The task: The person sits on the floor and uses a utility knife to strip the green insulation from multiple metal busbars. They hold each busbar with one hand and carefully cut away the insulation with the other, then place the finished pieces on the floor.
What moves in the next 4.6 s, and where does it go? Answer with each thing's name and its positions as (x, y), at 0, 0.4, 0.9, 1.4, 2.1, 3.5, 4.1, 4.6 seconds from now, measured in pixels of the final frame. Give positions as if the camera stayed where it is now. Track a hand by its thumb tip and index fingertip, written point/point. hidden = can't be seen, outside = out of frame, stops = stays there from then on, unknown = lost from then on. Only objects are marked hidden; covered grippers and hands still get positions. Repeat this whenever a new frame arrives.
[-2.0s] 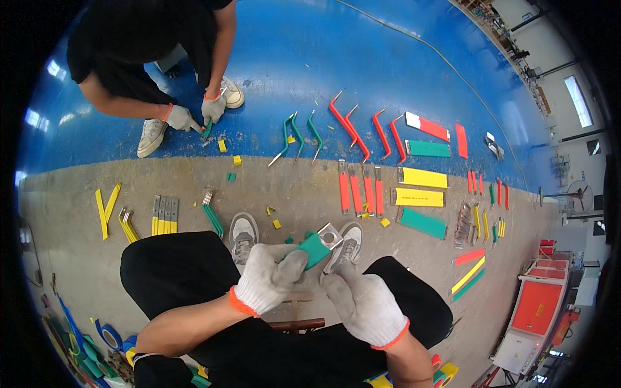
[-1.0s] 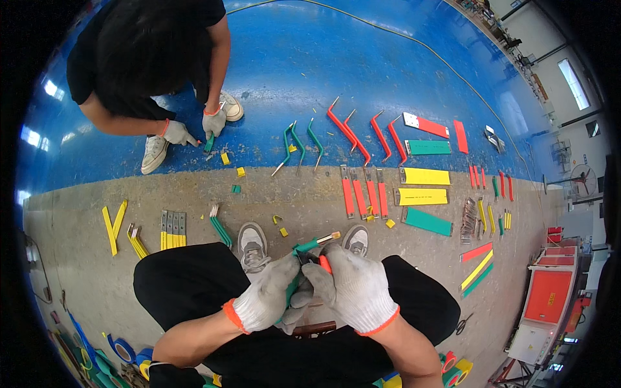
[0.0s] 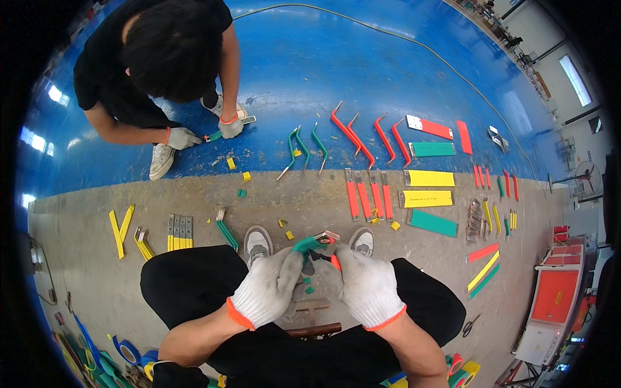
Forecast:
bent metal busbar with green insulation: (302, 254) (301, 260) (281, 280) (279, 289) (273, 306) (279, 333) (276, 286) (293, 277)
red and black utility knife: (336, 262) (338, 265) (357, 262) (349, 281) (341, 296) (377, 211) (351, 270) (346, 274)
left hand: (298, 274)/(296, 261) (297, 264)/(296, 270) (287, 245)/(294, 278) (296, 253)/(299, 285) (283, 280)/(303, 301) (297, 294)/(283, 322) (292, 299)/(289, 296) (302, 285)/(307, 276)
right hand: (315, 268)/(339, 258) (319, 269)/(342, 265) (344, 267)/(352, 263) (337, 292)/(346, 273) (321, 318)/(338, 286) (360, 221)/(381, 218) (336, 278)/(346, 268) (331, 285)/(344, 273)

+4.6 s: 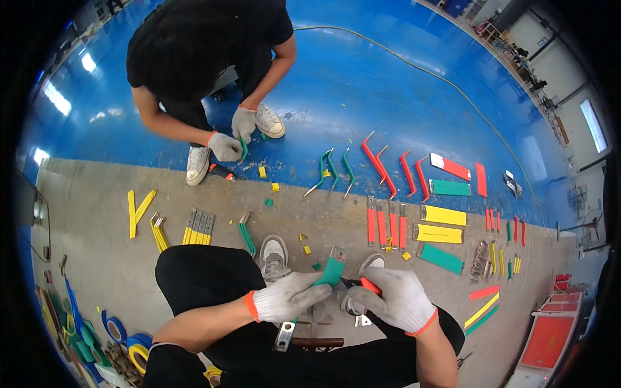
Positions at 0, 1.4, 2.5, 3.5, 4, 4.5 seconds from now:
bent metal busbar with green insulation: (320, 284) (324, 300) (343, 292) (331, 299) (329, 302) (328, 305)
red and black utility knife: (370, 286) (388, 289) (375, 294) (374, 307) (374, 309) (404, 294)
left hand: (329, 292)/(332, 285) (331, 308)/(328, 301) (344, 305)/(342, 287) (336, 311)/(334, 300) (335, 314)/(341, 297) (331, 317)/(327, 307)
right hand: (356, 294)/(367, 285) (368, 299)/(381, 284) (355, 291)/(364, 277) (353, 314)/(380, 306) (352, 317)/(380, 308) (368, 306)/(393, 299)

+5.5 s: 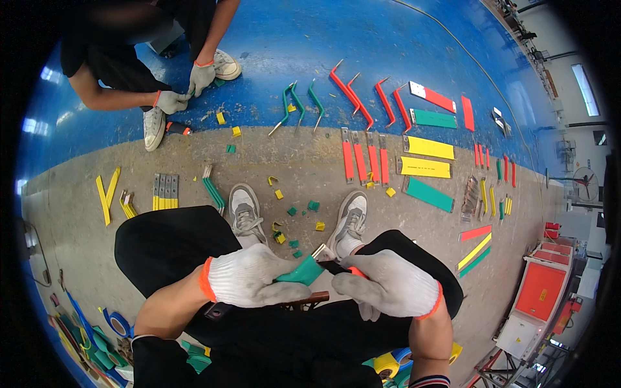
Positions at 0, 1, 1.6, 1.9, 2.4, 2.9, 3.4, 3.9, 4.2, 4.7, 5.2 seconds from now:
bent metal busbar with green insulation: (294, 277) (292, 254) (296, 251) (307, 256) (322, 236) (316, 224) (305, 222) (303, 226) (297, 229) (295, 213) (299, 215)
red and black utility knife: (357, 273) (352, 293) (332, 235) (340, 242) (356, 247) (347, 244) (350, 235) (369, 242) (387, 245) (371, 255) (363, 232)
left hand: (302, 297)/(302, 278) (300, 268)/(289, 255) (301, 263)/(296, 243) (312, 266)/(302, 246) (311, 242)/(303, 234) (300, 238)/(295, 235) (313, 234)/(303, 221) (305, 236)/(309, 216) (312, 236)/(310, 210) (303, 227)/(288, 206) (300, 227)/(288, 206)
right hand: (338, 285)/(345, 291) (317, 253)/(326, 295) (305, 245)/(321, 233) (313, 248)/(327, 251) (328, 234)/(336, 253) (321, 230)/(328, 251) (326, 215)/(331, 232) (355, 219)/(354, 234) (374, 225)/(375, 239) (340, 256)/(348, 254) (332, 230)/(343, 225)

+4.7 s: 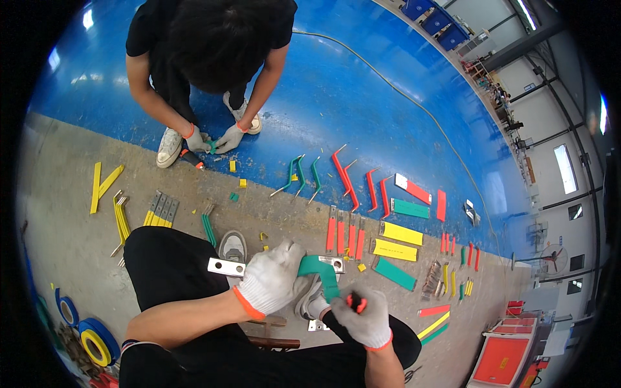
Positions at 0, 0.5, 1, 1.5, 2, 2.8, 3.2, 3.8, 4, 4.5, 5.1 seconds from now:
bent metal busbar with green insulation: (302, 266) (303, 268) (308, 269) (309, 277) (309, 281) (307, 284) (310, 287) (297, 282) (296, 281) (299, 285) (273, 270)
red and black utility knife: (357, 304) (351, 288) (343, 291) (349, 289) (354, 296) (359, 295) (363, 309) (338, 299) (339, 303) (336, 299) (329, 290)
left hand: (305, 278)/(298, 259) (301, 278)/(297, 259) (304, 275)/(301, 259) (318, 295)/(307, 278) (320, 291)/(308, 285) (320, 293)/(312, 286) (325, 297)/(316, 294) (310, 286)/(301, 284) (309, 285)/(301, 283) (307, 289)/(297, 288) (282, 269)/(278, 276)
right hand: (333, 302)/(339, 302) (329, 282)/(336, 281) (332, 275)/(330, 284) (326, 279)/(329, 287) (332, 290)/(339, 278) (332, 289)/(336, 284) (334, 293)/(339, 289) (327, 302)/(338, 296) (326, 305)/(337, 301) (318, 300)/(335, 302) (319, 290)/(335, 296)

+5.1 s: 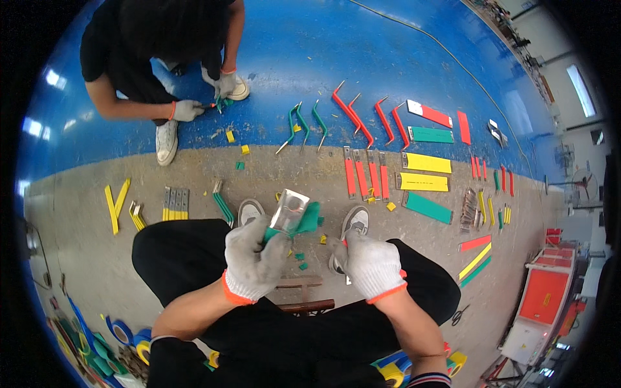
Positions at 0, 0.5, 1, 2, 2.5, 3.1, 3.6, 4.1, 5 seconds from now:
bent metal busbar with green insulation: (271, 236) (292, 237) (298, 261) (269, 220) (334, 269) (294, 232) (319, 255) (301, 239) (305, 251)
red and black utility knife: (345, 243) (336, 235) (361, 234) (323, 258) (361, 251) (385, 232) (365, 243) (356, 248) (328, 261)
left hand: (280, 233)/(280, 241) (300, 237)/(304, 245) (301, 224)/(313, 245) (248, 161)/(259, 175) (323, 265)/(322, 241) (294, 228)/(310, 244) (318, 260)/(310, 270) (299, 248)/(300, 248) (299, 256)/(290, 254)
right hand: (334, 246)/(354, 249) (307, 239)/(320, 233) (347, 214)/(353, 220) (294, 261)/(301, 259) (345, 278)/(344, 269) (387, 198)/(366, 207) (342, 224)/(343, 235) (335, 246)/(345, 244) (311, 269)/(327, 263)

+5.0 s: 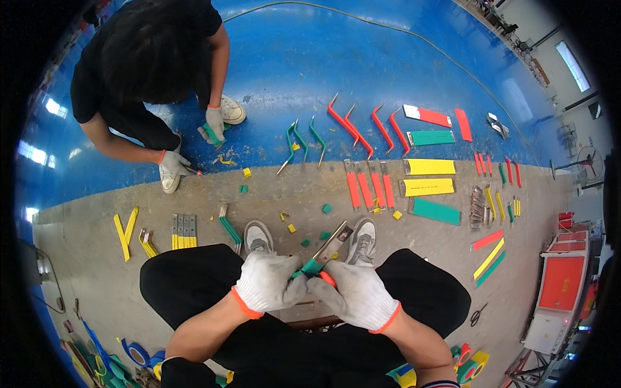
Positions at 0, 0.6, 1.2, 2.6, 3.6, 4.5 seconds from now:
bent metal busbar with green insulation: (306, 271) (307, 271) (297, 267) (292, 264) (296, 276) (282, 278)
red and black utility knife: (328, 278) (328, 279) (330, 278) (330, 279) (319, 256) (355, 249)
left hand: (300, 275)/(291, 275) (295, 277)/(287, 275) (300, 270)/(281, 275) (294, 277)/(298, 281) (294, 264)/(298, 259) (282, 260)/(290, 269)
right hand: (311, 288)/(328, 281) (311, 285)/(330, 281) (312, 284)/(334, 281) (312, 287)/(334, 281) (299, 264)/(328, 258) (339, 250)/(363, 252)

